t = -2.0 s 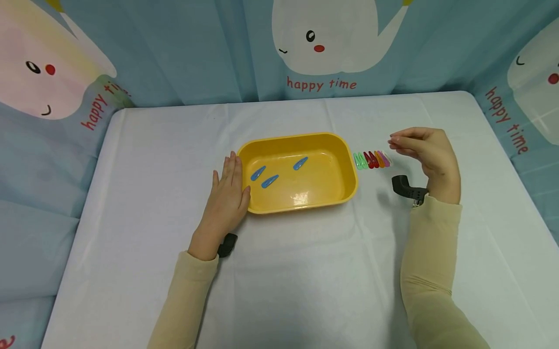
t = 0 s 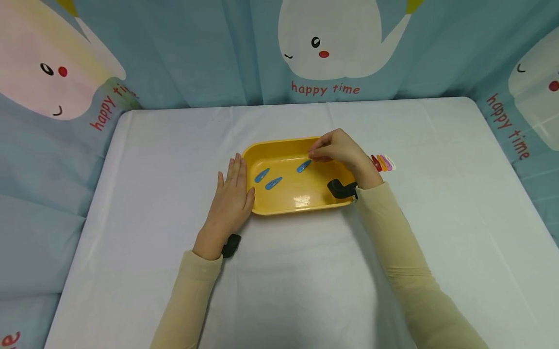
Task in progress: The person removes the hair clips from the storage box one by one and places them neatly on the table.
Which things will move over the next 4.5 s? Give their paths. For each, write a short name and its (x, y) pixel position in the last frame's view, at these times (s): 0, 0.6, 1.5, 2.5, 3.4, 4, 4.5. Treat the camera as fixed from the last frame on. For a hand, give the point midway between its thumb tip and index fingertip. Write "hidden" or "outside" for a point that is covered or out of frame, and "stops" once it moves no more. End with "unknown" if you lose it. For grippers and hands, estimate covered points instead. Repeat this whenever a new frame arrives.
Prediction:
blue hair clip: (304, 167) (302, 167) (295, 173) (297, 173) (295, 175) (293, 172) (297, 165)
right hand: (305, 153) (303, 160) (296, 172) (296, 175) (293, 173) (290, 170) (295, 163)

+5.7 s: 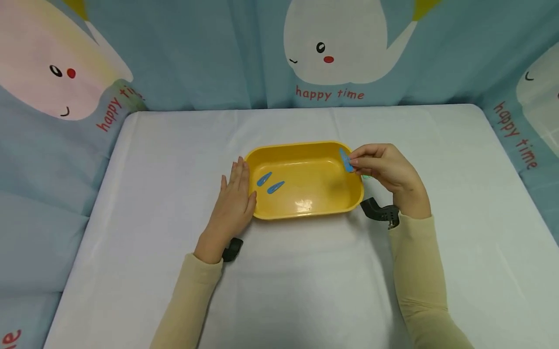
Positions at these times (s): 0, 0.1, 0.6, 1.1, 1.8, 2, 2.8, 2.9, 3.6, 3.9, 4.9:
blue hair clip: (347, 162) (351, 160) (371, 155) (385, 155) (405, 160) (404, 164) (400, 169) stops
right hand: (348, 161) (351, 159) (370, 154) (386, 155) (406, 159) (407, 162) (398, 167) (398, 167) (400, 165) (401, 165) (404, 161)

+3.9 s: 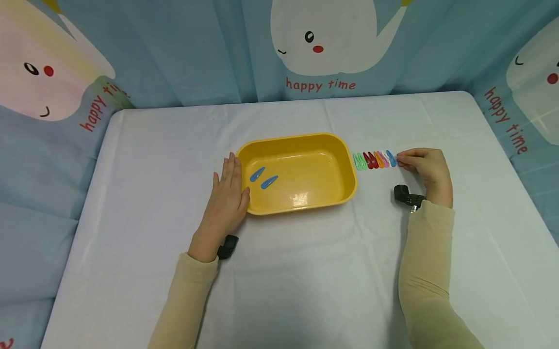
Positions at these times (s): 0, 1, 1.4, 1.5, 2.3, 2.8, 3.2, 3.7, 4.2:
right hand: (394, 156) (396, 151) (390, 145) (388, 145) (368, 142) (355, 146) (342, 151) (331, 157) (325, 160)

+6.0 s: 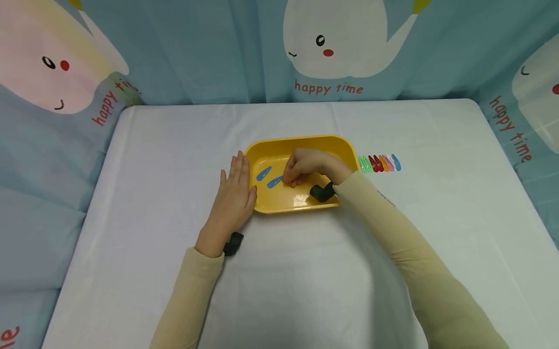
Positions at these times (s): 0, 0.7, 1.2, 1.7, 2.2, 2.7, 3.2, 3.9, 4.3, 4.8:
blue hair clip: (275, 181) (269, 180) (262, 181) (256, 178) (252, 181) (267, 181) (297, 170) (327, 167) (323, 181) (322, 193)
right hand: (280, 181) (269, 175) (258, 180) (250, 185) (249, 185) (262, 179) (292, 171) (322, 169) (319, 181) (317, 194)

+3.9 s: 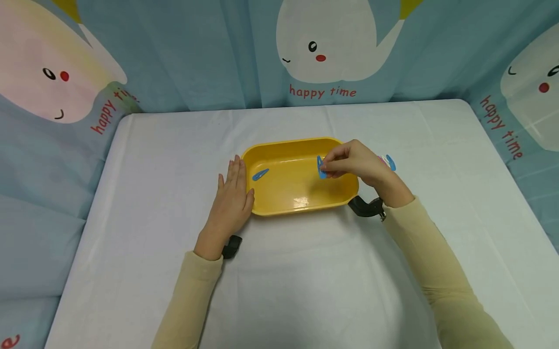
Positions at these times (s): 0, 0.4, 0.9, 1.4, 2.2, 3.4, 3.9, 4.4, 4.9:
blue hair clip: (321, 168) (318, 181) (318, 193) (316, 199) hidden (310, 202) (317, 186) (340, 171) (363, 159)
right hand: (317, 170) (315, 182) (313, 195) (312, 201) (308, 209) (309, 204) (316, 187) (340, 174) (363, 162)

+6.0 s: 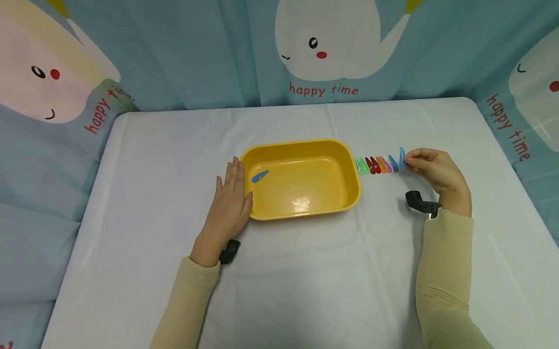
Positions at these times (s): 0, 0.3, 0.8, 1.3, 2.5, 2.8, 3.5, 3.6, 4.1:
right hand: (402, 159) (401, 162) (397, 163) (398, 162) (399, 154) (397, 150) (378, 150) (374, 150) (340, 161)

